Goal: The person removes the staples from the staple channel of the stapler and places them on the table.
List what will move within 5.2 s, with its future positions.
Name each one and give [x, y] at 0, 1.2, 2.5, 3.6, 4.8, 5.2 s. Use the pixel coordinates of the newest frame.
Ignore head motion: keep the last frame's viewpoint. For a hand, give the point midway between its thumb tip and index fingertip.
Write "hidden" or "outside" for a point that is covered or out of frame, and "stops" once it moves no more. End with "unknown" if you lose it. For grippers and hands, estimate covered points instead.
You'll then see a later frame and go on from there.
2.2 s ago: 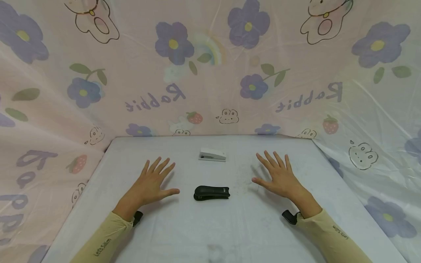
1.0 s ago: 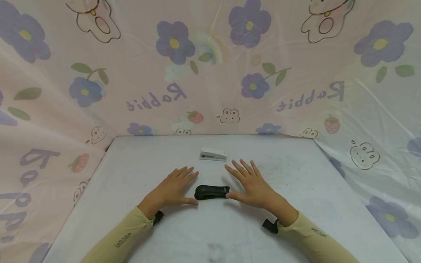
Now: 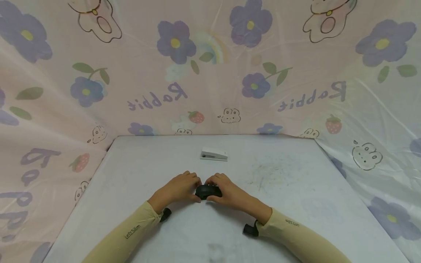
right hand: [208, 194] [208, 190] [244, 189] [213, 196] [211, 194] [209, 191]

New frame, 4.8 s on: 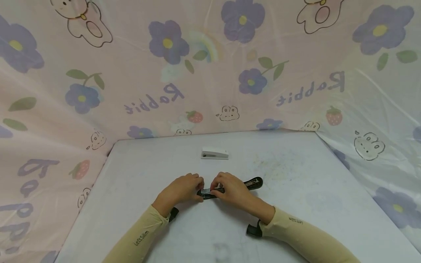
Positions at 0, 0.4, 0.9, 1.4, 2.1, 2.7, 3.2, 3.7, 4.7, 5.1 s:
silver staple strip: [207, 191] [206, 191] [207, 190] [211, 200] [216, 209] stops
left hand: [203, 197] [203, 197] [203, 197] [203, 197] [203, 197] [204, 176] [198, 162] [204, 156] stops
right hand: [213, 194] [211, 191] [212, 190] [217, 201] [223, 210] [228, 183] [235, 159] [226, 155] [212, 152] [211, 152]

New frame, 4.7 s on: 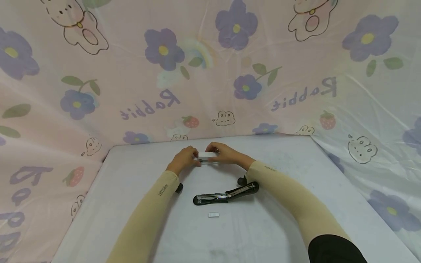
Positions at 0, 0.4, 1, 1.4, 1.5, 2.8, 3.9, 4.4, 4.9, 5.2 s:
white stapler: [210, 157] [210, 157] [209, 157] [210, 156] [210, 156] [215, 158] [220, 157] [221, 157] [219, 158] [216, 159]
right hand: [208, 156] [207, 157] [207, 156] [209, 153] [209, 153] [225, 150] [236, 151] [239, 155] [225, 153] [216, 157]

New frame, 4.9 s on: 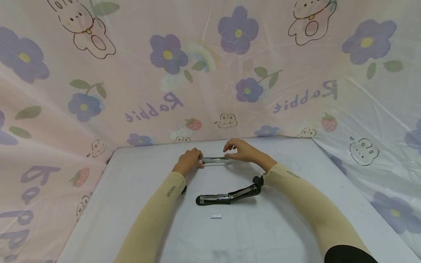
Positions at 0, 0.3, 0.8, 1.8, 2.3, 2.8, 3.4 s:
right hand: [227, 155] [218, 158] [215, 162] [213, 160] [211, 158] [210, 157] [214, 160]

